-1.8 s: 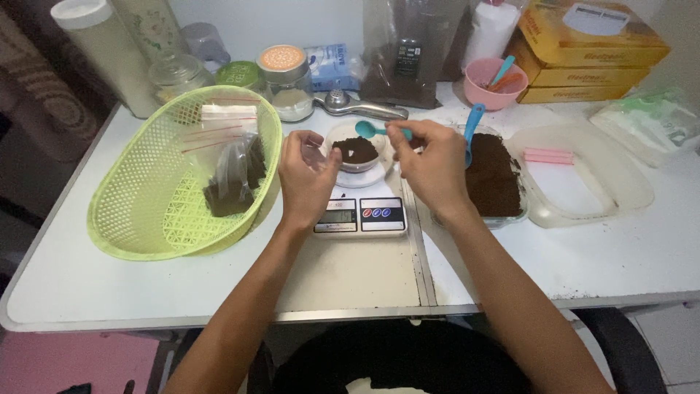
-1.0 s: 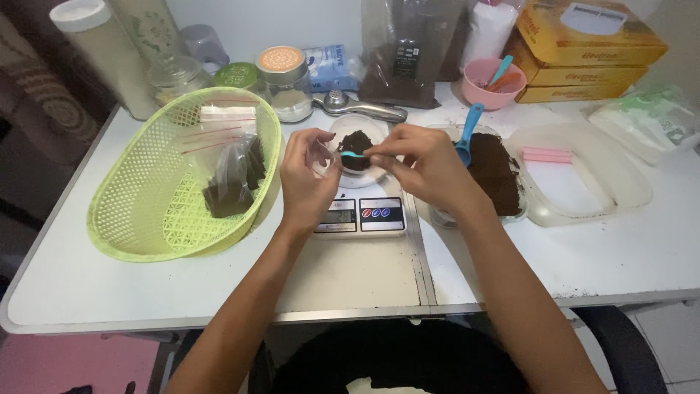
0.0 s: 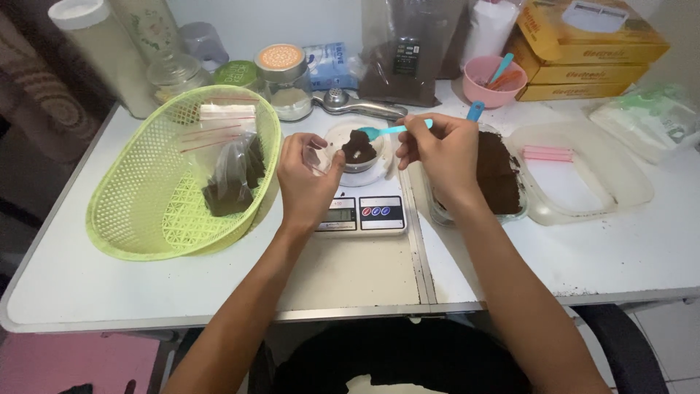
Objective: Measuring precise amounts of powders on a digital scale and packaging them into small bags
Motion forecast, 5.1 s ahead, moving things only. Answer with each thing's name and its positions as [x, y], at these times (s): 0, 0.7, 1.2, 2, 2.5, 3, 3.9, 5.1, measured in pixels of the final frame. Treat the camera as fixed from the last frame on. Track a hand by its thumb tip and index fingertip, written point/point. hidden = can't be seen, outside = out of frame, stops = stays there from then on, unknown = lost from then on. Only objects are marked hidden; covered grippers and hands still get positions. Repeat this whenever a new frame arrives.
small teal plastic spoon: [392, 130] [342, 159] [377, 147] [374, 132] [370, 140] [376, 144] [389, 142] [389, 134]
left hand: [337, 155]/[323, 146] [342, 160]/[327, 148] [333, 156]/[325, 144] [331, 155]/[334, 136] [327, 156]/[332, 133] [326, 153]/[332, 133] [336, 160]/[328, 148] [328, 159]/[322, 146]
right hand: [408, 120]/[398, 123] [348, 159]/[344, 152] [374, 146]/[373, 144] [379, 142]/[378, 134] [376, 149]/[374, 143] [382, 151]/[379, 147] [401, 133]/[395, 136] [403, 123]/[396, 124]

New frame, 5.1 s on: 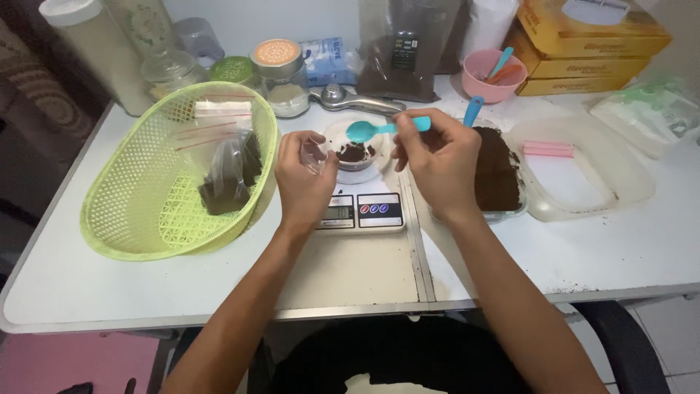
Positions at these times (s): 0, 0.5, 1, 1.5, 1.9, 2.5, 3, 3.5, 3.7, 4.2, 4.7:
small teal plastic spoon: [387, 129] [362, 154] [366, 131] [365, 144] [364, 140] [357, 153] [377, 149] [388, 135] [389, 130] [361, 147] [374, 132]
left hand: [326, 155]/[319, 142] [325, 157]/[322, 128] [330, 155]/[328, 124] [326, 153]/[324, 124] [325, 153]/[322, 123] [326, 153]/[326, 124] [330, 147]/[319, 126] [333, 152]/[322, 143] [336, 154]/[323, 145] [343, 158]/[326, 145] [333, 153]/[320, 143]
right hand: [402, 118]/[394, 120] [375, 159]/[366, 149] [380, 142]/[372, 137] [377, 155]/[370, 151] [377, 152]/[372, 148] [370, 157]/[362, 155] [384, 149]/[379, 145] [399, 133]/[391, 133] [406, 126]/[396, 125] [374, 145]/[366, 137] [386, 130]/[377, 124]

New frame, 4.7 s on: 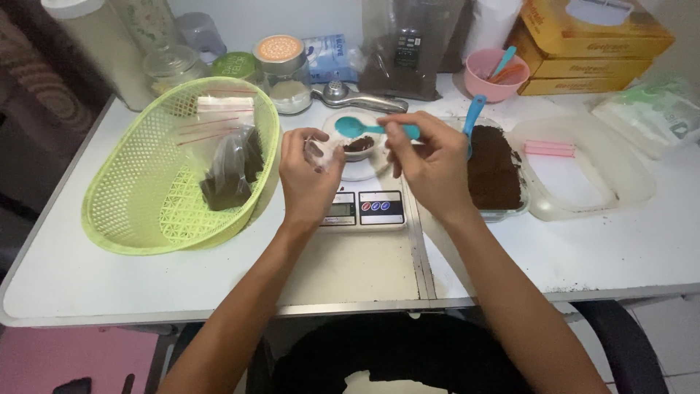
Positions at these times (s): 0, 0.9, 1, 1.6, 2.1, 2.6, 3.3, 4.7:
small teal plastic spoon: [377, 129] [371, 138] [372, 130] [362, 155] [358, 135] [360, 154] [365, 139] [377, 146]
left hand: [335, 150]/[322, 139] [332, 147]/[322, 130] [334, 150]/[326, 131] [327, 145]/[325, 126] [326, 146]/[327, 126] [324, 144]/[327, 126] [329, 147]/[331, 127] [338, 147]/[327, 136]
right hand: [389, 127]/[380, 121] [377, 141]/[375, 135] [382, 141]/[377, 131] [373, 162]/[363, 157] [376, 149]/[361, 141] [369, 165]/[362, 161] [375, 151]/[370, 144] [387, 136]/[381, 140]

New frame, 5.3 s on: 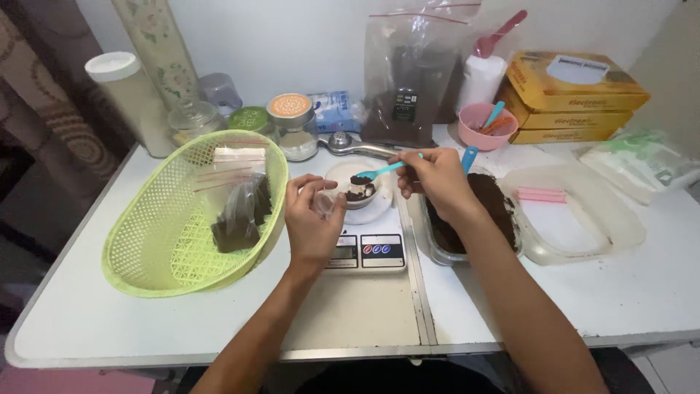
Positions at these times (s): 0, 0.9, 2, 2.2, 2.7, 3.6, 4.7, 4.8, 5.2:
small teal plastic spoon: [385, 170] [351, 199] [380, 176] [360, 186] [361, 194] [358, 180] [364, 196] [366, 186] [369, 177]
left hand: [341, 195]/[333, 186] [348, 202]/[332, 192] [334, 196]/[321, 178] [331, 197]/[325, 173] [331, 193]/[327, 168] [325, 192]/[324, 163] [327, 191]/[317, 166] stops
right hand: [399, 155]/[393, 161] [355, 196]/[346, 193] [387, 168]/[383, 169] [372, 189]/[367, 182] [374, 202]/[367, 199] [374, 193]/[366, 188] [375, 207]/[368, 205] [376, 199]/[370, 195] [377, 194]/[372, 189]

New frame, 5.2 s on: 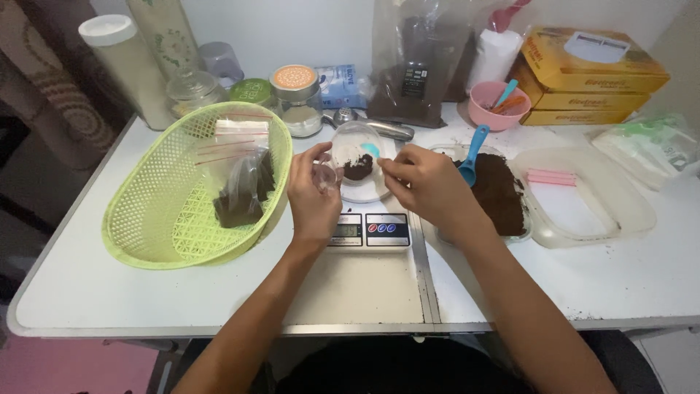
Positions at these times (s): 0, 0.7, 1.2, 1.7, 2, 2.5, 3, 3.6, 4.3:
small teal plastic spoon: [377, 155] [376, 170] [383, 163] [393, 152] [390, 150] [354, 182] [391, 150] [372, 161] [372, 153]
left hand: [336, 168]/[325, 142] [346, 170]/[329, 146] [346, 175]/[331, 155] [350, 177]/[333, 163] [349, 175]/[332, 161] [355, 183]/[336, 163] [340, 175]/[324, 155] [339, 173]/[332, 143] [335, 173]/[332, 146]
right hand: [384, 173]/[380, 168] [383, 170]/[377, 167] [395, 159]/[390, 158] [407, 148]/[400, 149] [407, 146]/[398, 144] [358, 183]/[355, 176] [401, 144]/[396, 143] [384, 170]/[379, 165] [384, 166]/[376, 163]

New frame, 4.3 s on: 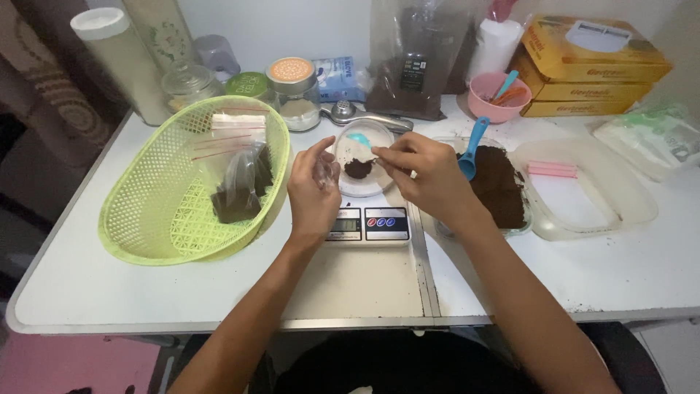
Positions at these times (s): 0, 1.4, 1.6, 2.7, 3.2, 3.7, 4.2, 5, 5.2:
small teal plastic spoon: [370, 146] [371, 161] [372, 158] [375, 162] [375, 159] [382, 145] [346, 171] [366, 167] [367, 167]
left hand: [333, 166]/[330, 139] [328, 170]/[326, 144] [332, 167]/[327, 146] [333, 163]/[320, 148] [337, 164]/[322, 150] [340, 166]/[324, 150] [345, 173]/[330, 145] [333, 161]/[316, 147] [332, 164]/[320, 145]
right hand: [382, 158]/[374, 156] [383, 174]/[377, 174] [382, 170]/[378, 168] [384, 159]/[378, 159] [384, 156]/[376, 155] [398, 142]/[389, 139] [360, 176]/[352, 167] [373, 170]/[369, 163] [377, 166]/[372, 161]

